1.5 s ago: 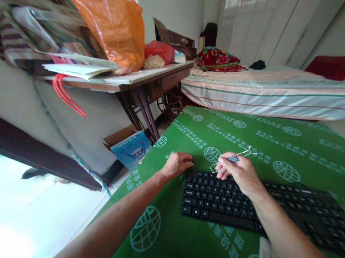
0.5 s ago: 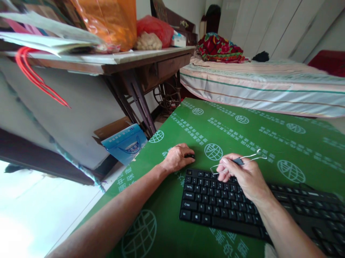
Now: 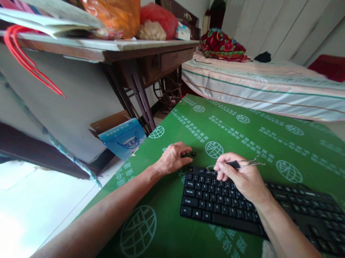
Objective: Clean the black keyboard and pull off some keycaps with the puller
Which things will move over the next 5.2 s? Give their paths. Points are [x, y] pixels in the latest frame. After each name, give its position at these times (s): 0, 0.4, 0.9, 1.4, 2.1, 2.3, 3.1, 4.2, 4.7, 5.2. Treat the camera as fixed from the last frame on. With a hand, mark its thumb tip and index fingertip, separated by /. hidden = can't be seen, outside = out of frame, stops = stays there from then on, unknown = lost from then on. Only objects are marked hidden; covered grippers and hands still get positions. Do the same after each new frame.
wire keycap puller with dark handle: [233, 165] [226, 164] [219, 163] [217, 160] [212, 161] [211, 161] [215, 159] [212, 157] [213, 162] [214, 159]
left hand: [191, 160]/[192, 153] [196, 174]/[198, 167] [198, 178]/[201, 173] [199, 178]/[203, 174] [198, 178]/[204, 173] [200, 177]/[204, 172] [204, 173]/[208, 172] [205, 174]/[206, 175] [205, 172]/[207, 174] [205, 173]/[208, 173]
right hand: [219, 164]/[216, 165] [211, 166]/[211, 169] [205, 166]/[207, 168] [203, 163]/[204, 165] [201, 165]/[203, 171] [200, 167]/[201, 171] [201, 162]/[203, 168] [201, 157]/[202, 168] [201, 166]/[204, 171] [203, 164]/[205, 171]

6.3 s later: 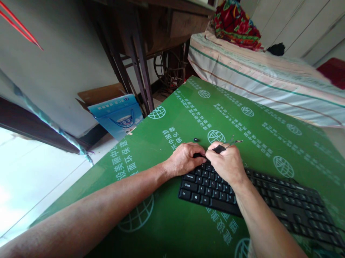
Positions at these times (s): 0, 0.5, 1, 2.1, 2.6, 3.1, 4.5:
wire keycap puller with dark handle: [219, 149] [219, 146] [216, 145] [220, 148] [223, 143] [225, 142] [227, 140]
black keycap: hidden hidden hidden hidden [204, 156] [202, 154] [201, 150]
left hand: [206, 160]/[207, 159] [205, 161]/[208, 160] [205, 162]/[208, 159] [205, 163]/[208, 162] [207, 163]/[209, 158] [206, 162]/[206, 155] [201, 158]/[205, 150]
right hand: [210, 153]/[210, 159] [207, 150]/[206, 157] [206, 149]/[208, 158] [208, 149]/[207, 158] [210, 145]/[209, 152] [210, 143]/[208, 148] [214, 141]/[208, 144]

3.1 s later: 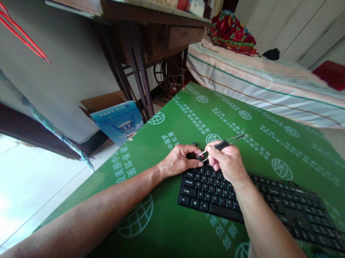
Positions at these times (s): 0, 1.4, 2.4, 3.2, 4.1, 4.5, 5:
black keycap: [201, 158] [199, 154] [197, 152] stops
left hand: [205, 166]/[205, 159] [199, 162]/[203, 154] [197, 152]/[198, 153] [196, 149]/[195, 150] [196, 148]/[195, 148] [195, 147]/[195, 147] [198, 155]/[198, 152]
right hand: [208, 147]/[206, 152] [211, 145]/[206, 148] [210, 146]/[204, 146] [210, 146]/[204, 145] [212, 145]/[205, 145] [211, 146]/[204, 146] [204, 152]/[199, 151]

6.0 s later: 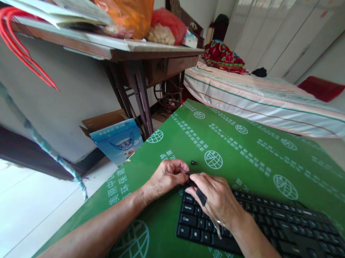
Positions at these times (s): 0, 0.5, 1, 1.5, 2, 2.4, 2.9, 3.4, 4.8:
wire keycap puller with dark handle: [201, 196] [202, 195] [202, 196] [205, 197] [221, 186] [229, 179] [210, 181] [221, 166] [217, 156]
black keycap: [189, 177] [190, 179] [192, 179] [192, 181] [191, 174] [190, 169] [194, 173] [200, 168] [206, 164]
left hand: [191, 180]/[189, 175] [191, 178]/[188, 176] [189, 179]/[195, 177] [194, 180]/[193, 179] [190, 172]/[192, 168] [190, 171]/[193, 166] [192, 176]/[193, 172] [193, 173]/[194, 171] [190, 169]/[190, 170]
right hand: [191, 189]/[188, 183] [192, 187]/[193, 187] [193, 186]/[195, 190] [191, 190]/[194, 191] [200, 186]/[200, 186] [213, 175]/[203, 179] [198, 180]/[192, 176] [202, 173]/[202, 171] [206, 165]/[207, 164]

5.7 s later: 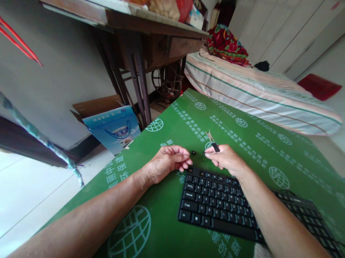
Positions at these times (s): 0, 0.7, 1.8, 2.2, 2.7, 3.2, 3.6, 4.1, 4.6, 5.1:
wire keycap puller with dark handle: [216, 148] [215, 147] [211, 148] [211, 148] [246, 147] [234, 161] [232, 163] [231, 164] [210, 186] [208, 175]
left hand: [191, 157]/[190, 158] [191, 158]/[190, 158] [187, 153]/[185, 153] [187, 153]/[186, 153] [192, 159]/[191, 161] [195, 162]/[193, 164] [196, 162]/[194, 164] [198, 164]/[196, 162] [209, 176]/[207, 171] [201, 160]/[196, 162]
right hand: [205, 155]/[205, 155] [204, 156]/[204, 155] [201, 158]/[202, 155] [201, 158]/[202, 155] [237, 143]/[223, 149] [218, 163]/[218, 168] [217, 167]/[215, 169] [218, 170]/[226, 184] [200, 198]/[212, 217] [220, 174]/[209, 162]

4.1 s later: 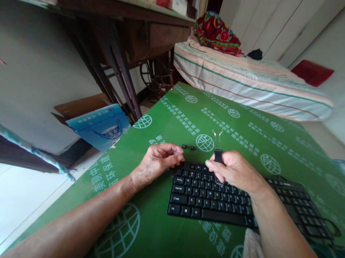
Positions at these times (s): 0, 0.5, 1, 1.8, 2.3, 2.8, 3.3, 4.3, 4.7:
wire keycap puller with dark handle: [218, 156] [197, 180] [193, 169] [228, 160] [220, 159] [215, 162] [210, 160] [209, 155] [206, 157]
left hand: [185, 159]/[184, 156] [191, 169]/[191, 165] [184, 154]/[181, 157] [182, 153]/[181, 156] [183, 156]/[183, 159] stops
right hand: [205, 163]/[214, 176] [186, 193]/[199, 210] [204, 167]/[194, 156] [210, 164]/[210, 166] [205, 166]/[205, 170] [201, 168]/[203, 174] [195, 165]/[196, 172] [197, 160]/[198, 167] [194, 162]/[196, 168]

